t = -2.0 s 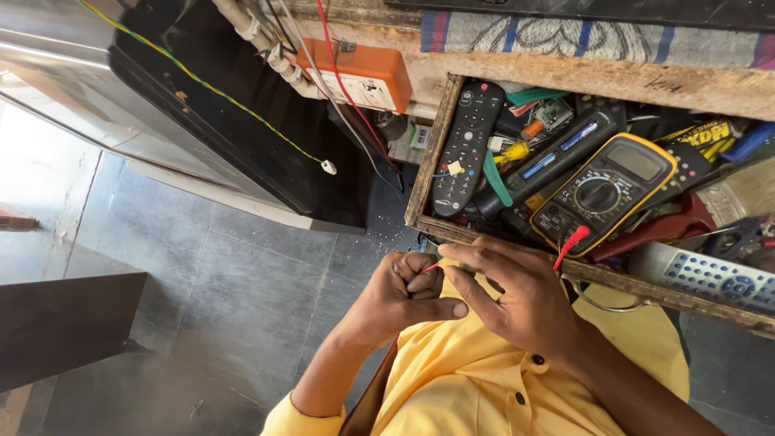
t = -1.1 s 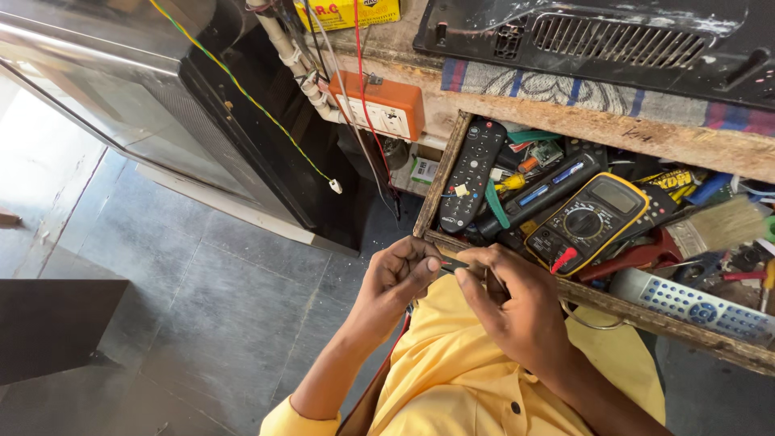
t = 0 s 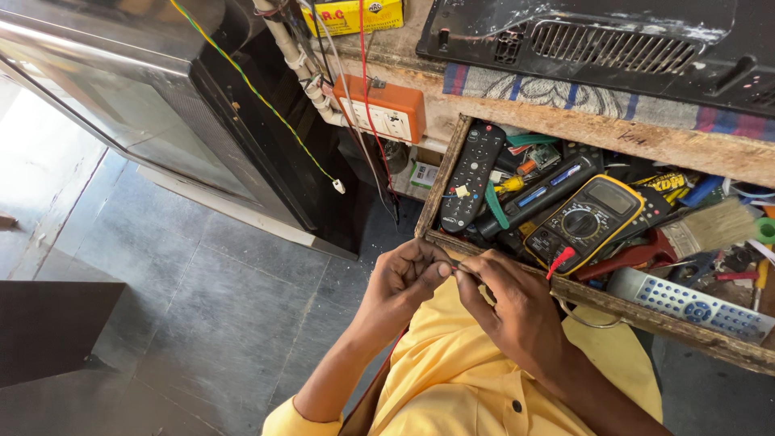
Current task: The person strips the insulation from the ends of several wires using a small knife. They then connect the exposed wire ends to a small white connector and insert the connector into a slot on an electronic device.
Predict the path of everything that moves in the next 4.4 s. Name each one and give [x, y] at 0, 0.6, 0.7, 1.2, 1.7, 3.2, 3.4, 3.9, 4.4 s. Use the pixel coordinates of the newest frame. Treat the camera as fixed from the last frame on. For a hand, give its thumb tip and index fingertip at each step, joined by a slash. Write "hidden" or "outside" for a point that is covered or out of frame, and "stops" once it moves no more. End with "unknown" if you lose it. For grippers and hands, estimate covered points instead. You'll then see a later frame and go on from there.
left hand: [447, 267]/[447, 269] [448, 266]/[448, 266] [444, 265]/[448, 264] [438, 259]/[439, 262] [439, 260]/[440, 260] [434, 264]/[435, 266] [433, 266]/[435, 267] [442, 269]/[442, 271] [447, 284]/[451, 278]
right hand: [462, 278]/[467, 268] [468, 277]/[470, 268] [471, 275]/[474, 271] [488, 277]/[473, 250] [464, 291]/[456, 256] [464, 298]/[453, 261] [464, 298]/[454, 263] [473, 286]/[472, 253] [467, 291]/[465, 269]

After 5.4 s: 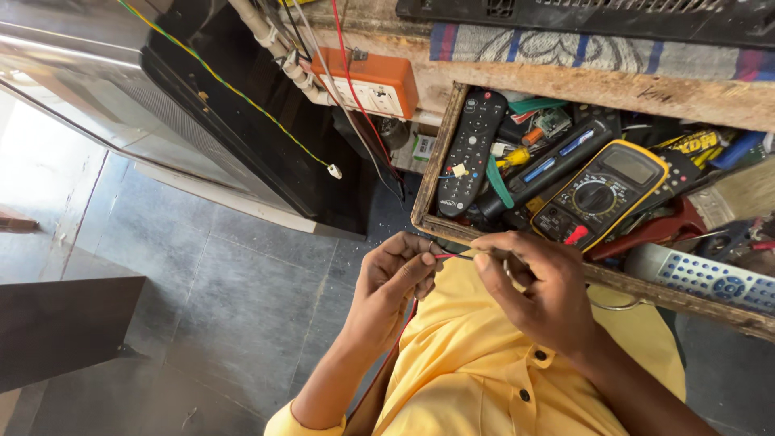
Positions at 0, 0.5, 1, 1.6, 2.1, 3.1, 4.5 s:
red and black wires: [446, 256] [442, 253] [466, 283] [459, 256] [456, 263] [407, 234] [395, 235]
small metal knife: [500, 256] hidden hidden [518, 238] [508, 245] [503, 245] hidden
small white connector: [459, 171] [459, 171] [459, 171] [459, 171] [459, 171] [452, 252] [454, 245]
left hand: [429, 254]/[437, 252] [443, 272]/[449, 271] [454, 286]/[454, 290] [444, 264]/[451, 267] [453, 272]/[453, 264] [446, 237]/[453, 246] [443, 244]/[443, 247]
right hand: [481, 259]/[480, 245] [466, 267]/[462, 247] [472, 273]/[467, 265] [481, 258]/[481, 257] [478, 254]/[482, 256] [459, 260]/[466, 255] [480, 275]/[474, 245]

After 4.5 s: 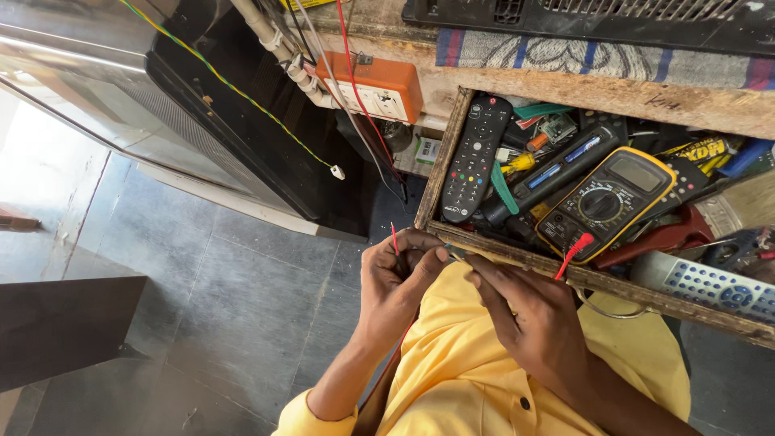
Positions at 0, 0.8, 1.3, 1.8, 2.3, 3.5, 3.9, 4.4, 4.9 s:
red and black wires: [395, 242] [399, 252] [398, 252] [393, 250] [406, 258] [422, 259] [419, 261] [415, 271] [413, 264]
small metal knife: hidden hidden hidden hidden hidden [491, 270] [497, 279] [512, 287] [510, 289]
left hand: [444, 252]/[443, 254] [446, 254]/[445, 251] [447, 256]/[446, 254] [445, 255]/[440, 251] [447, 260]/[444, 256] [458, 263]/[458, 258] [460, 269]/[463, 272] [469, 280]/[468, 270] [469, 286]/[462, 277]

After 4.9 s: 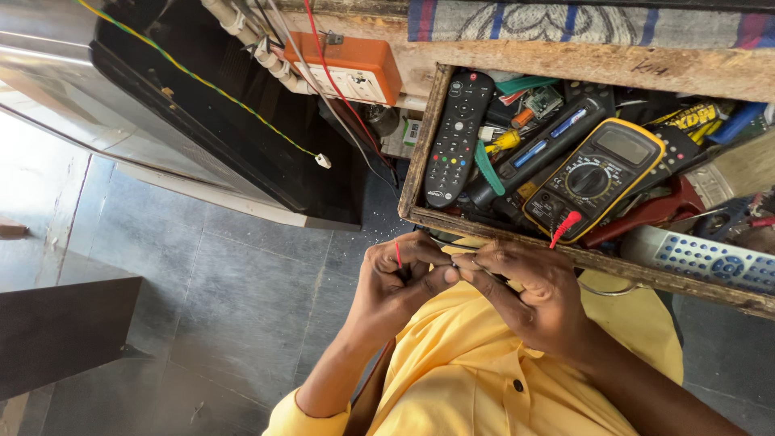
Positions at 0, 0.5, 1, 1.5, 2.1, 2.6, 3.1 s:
red and black wires: [398, 257] [416, 257] [448, 266] [456, 275] [387, 269] [393, 274] [372, 262]
small white connector: hidden hidden hidden hidden [432, 270] [447, 274] [425, 249]
left hand: [457, 277]/[450, 268] [461, 272]/[458, 259] [460, 292]/[455, 276] [459, 293]/[450, 292] [441, 278]/[435, 273] [453, 287]/[450, 280] [435, 259]/[430, 258]

